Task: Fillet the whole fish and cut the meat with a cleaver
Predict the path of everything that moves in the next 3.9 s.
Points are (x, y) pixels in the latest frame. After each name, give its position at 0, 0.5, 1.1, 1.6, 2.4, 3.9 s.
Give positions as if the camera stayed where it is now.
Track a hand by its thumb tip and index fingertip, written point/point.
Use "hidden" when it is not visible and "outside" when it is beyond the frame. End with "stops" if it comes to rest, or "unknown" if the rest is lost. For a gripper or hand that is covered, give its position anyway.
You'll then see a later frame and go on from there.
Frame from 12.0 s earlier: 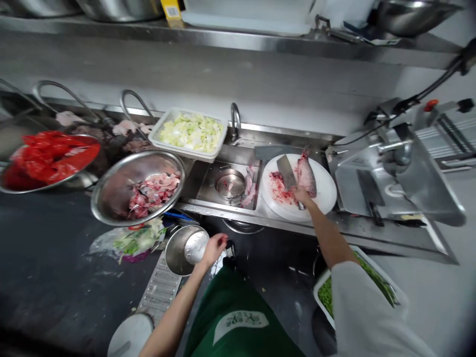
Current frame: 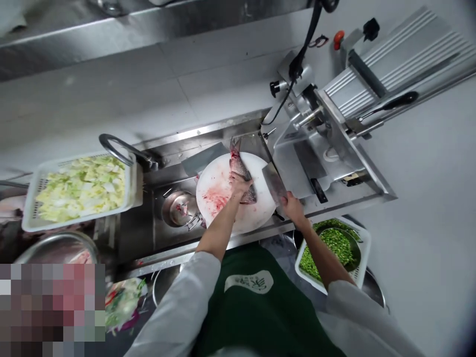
steel cleaver: (274, 184) (275, 186) (278, 187) (279, 188) (279, 188) (266, 194)
headless fish: hidden (241, 177) (241, 180) (232, 187) (228, 199) (227, 199)
right hand: (283, 199)/(284, 197) (287, 201)/(286, 200) (288, 202)/(288, 200) (288, 203)/(288, 202) (287, 203)/(288, 202) (266, 209)/(269, 213)

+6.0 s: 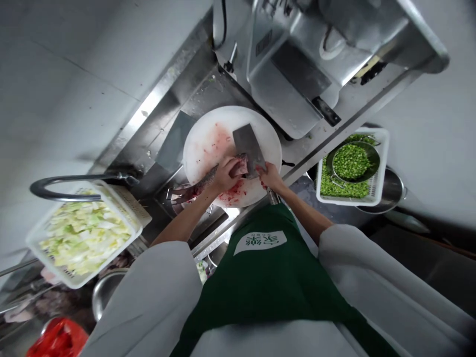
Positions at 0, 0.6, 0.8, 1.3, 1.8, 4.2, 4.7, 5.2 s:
steel cleaver: (249, 150) (251, 158) (248, 160) (246, 164) (235, 170) (238, 176) (241, 180) (229, 175)
headless fish: (217, 178) (226, 177) (228, 178) (227, 177) (227, 176) (251, 170) (252, 171) (250, 168)
left hand: (240, 172)/(238, 161) (212, 165)/(199, 152) (215, 165)/(201, 152) (214, 164)/(201, 152) (205, 172)/(200, 164) (216, 180)/(204, 172) (212, 182)/(201, 173) (227, 201)/(218, 187)
right hand: (252, 166)/(254, 168) (264, 172)/(272, 173) (266, 175)/(273, 174) (252, 185)/(261, 185) (241, 183)/(248, 183) (252, 192)/(255, 189) (253, 194)/(256, 191) (246, 190)/(250, 191)

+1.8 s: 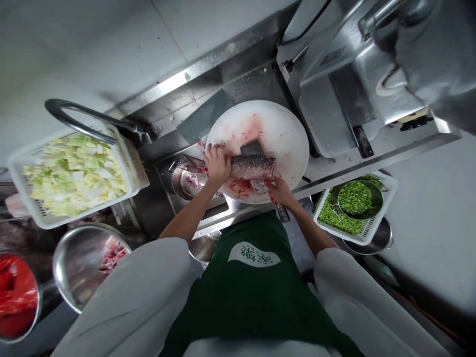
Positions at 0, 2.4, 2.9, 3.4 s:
steel cleaver: (257, 164) (256, 171) (257, 176) (247, 166)
headless fish: (238, 168) (263, 171) (264, 172) (264, 168)
left hand: (226, 155)/(223, 146) (233, 167)/(223, 155) (229, 168)/(221, 155) (237, 192)/(232, 175)
right hand: (258, 179)/(264, 181) (265, 191)/(268, 189) (265, 193)/(267, 192) (259, 187)/(261, 190)

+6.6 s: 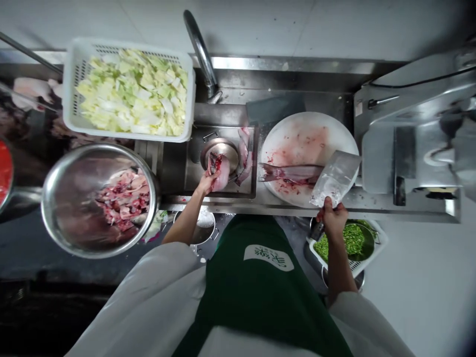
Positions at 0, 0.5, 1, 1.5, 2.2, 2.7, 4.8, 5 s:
steel cleaver: (335, 180) (359, 206) (365, 210) (374, 202) (342, 136) (288, 131) (300, 134) (297, 117)
skin-on fish fillet: (219, 174) (245, 173) (245, 169) (268, 130) (294, 153) (280, 148) (293, 150) (294, 152)
left hand: (224, 171)/(219, 169) (248, 168)/(244, 168) (245, 160)/(244, 156) (273, 135)/(271, 127) (308, 134)/(298, 117) (281, 138)/(275, 132) (292, 144)/(294, 145) (291, 145)/(294, 144)
right hand: (327, 196)/(328, 204) (348, 219)/(346, 229) (356, 223)/(353, 233) (366, 214)/(362, 224) (345, 158)/(338, 158) (303, 155)/(297, 153) (302, 149)/(302, 145) (304, 140)/(304, 140)

